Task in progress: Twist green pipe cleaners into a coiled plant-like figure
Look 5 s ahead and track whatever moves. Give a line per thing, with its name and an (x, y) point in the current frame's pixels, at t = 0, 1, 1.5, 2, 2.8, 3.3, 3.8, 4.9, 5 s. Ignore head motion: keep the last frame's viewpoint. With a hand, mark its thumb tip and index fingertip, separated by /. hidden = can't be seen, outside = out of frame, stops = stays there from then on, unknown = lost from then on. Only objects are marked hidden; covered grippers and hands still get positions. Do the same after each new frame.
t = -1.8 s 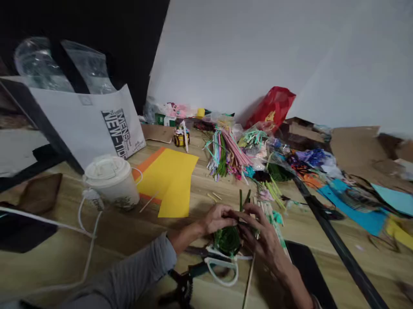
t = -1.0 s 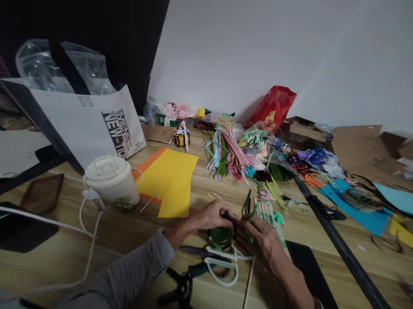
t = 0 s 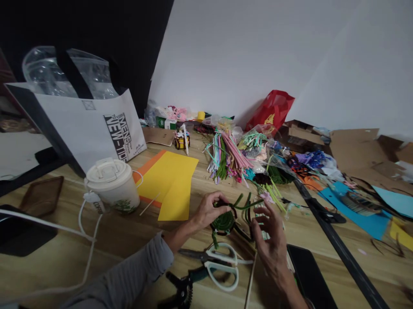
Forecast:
green coiled pipe cleaner figure: (223, 221) (214, 249) (231, 239) stops
left hand: (230, 208)/(227, 205) (233, 253)/(234, 248) (238, 224)/(237, 222) (234, 223)/(239, 225) (231, 222)/(234, 221) (231, 221)/(234, 221) (230, 220)/(234, 220) (236, 223)/(236, 222) (234, 224)/(237, 224)
right hand: (254, 221)/(264, 203) (238, 250)/(233, 255) (245, 227)/(242, 229) (240, 222)/(241, 225) unknown

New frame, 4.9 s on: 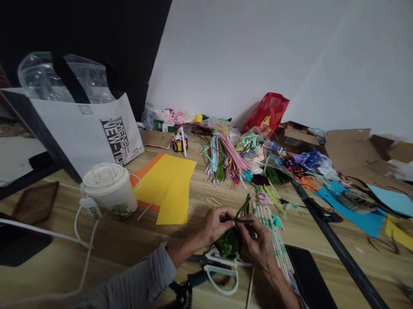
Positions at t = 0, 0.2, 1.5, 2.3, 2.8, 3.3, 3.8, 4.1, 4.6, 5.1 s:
green coiled pipe cleaner figure: (228, 241) (230, 243) (222, 246) (231, 246) (226, 242) (225, 246) (227, 253) (227, 249) (218, 252) (213, 251)
left hand: (236, 225)/(236, 224) (233, 226)/(236, 226) (236, 236)/(238, 235) (237, 227)/(241, 229) (239, 223)/(235, 222) (234, 223)/(235, 224) (237, 230)/(239, 235) (239, 227)/(237, 230) (241, 241)/(238, 243) (237, 246)/(234, 245)
right hand: (239, 224)/(238, 224) (239, 225)/(239, 227) (242, 233)/(240, 235) (242, 222)/(242, 230) (242, 223)/(240, 222) (241, 232)/(235, 228) (243, 228)/(240, 231) (248, 223)/(253, 212) (246, 236)/(241, 238) (242, 243)/(231, 240)

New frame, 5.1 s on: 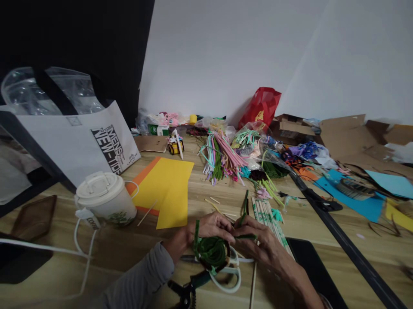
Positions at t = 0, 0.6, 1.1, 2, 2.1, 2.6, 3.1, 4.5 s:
green coiled pipe cleaner figure: (212, 251) (225, 254) (219, 240) (224, 257) (225, 259) (230, 255) (230, 246) (211, 212)
left hand: (236, 244)/(234, 243) (235, 228)/(239, 229) (237, 222)/(236, 227) (239, 231)/(239, 235) (238, 232)/(239, 236) (240, 231)/(240, 231) (239, 231)/(242, 227) (217, 200)/(220, 198)
right hand: (240, 241)/(229, 239) (240, 225)/(239, 230) (244, 225)/(242, 216) (240, 225)/(240, 232) (239, 225)/(241, 231) (240, 222)/(243, 227) (247, 218)/(246, 217) (234, 244)/(231, 247)

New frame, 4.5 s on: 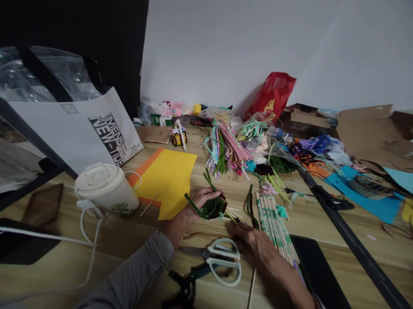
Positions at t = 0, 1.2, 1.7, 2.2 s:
green coiled pipe cleaner figure: (212, 207) (200, 196) (198, 193) (197, 192)
yellow pipe cleaner: (232, 218) (234, 221) (223, 208) (226, 219)
left hand: (219, 195)/(222, 193) (206, 183)/(208, 181) (202, 181)/(204, 178) (201, 181)/(202, 178)
right hand: (235, 239)/(232, 242) (262, 221)/(262, 223) (239, 228)/(235, 227) (250, 237)/(250, 242)

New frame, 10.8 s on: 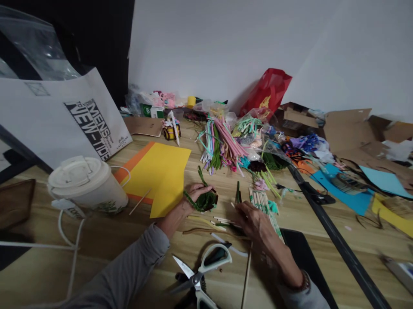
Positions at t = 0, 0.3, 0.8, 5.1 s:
short wooden stick: (234, 207) (282, 197) (283, 198) (289, 206)
right hand: (242, 213)/(237, 213) (281, 213)/(281, 210) (280, 211)/(282, 216) (247, 232)/(237, 231)

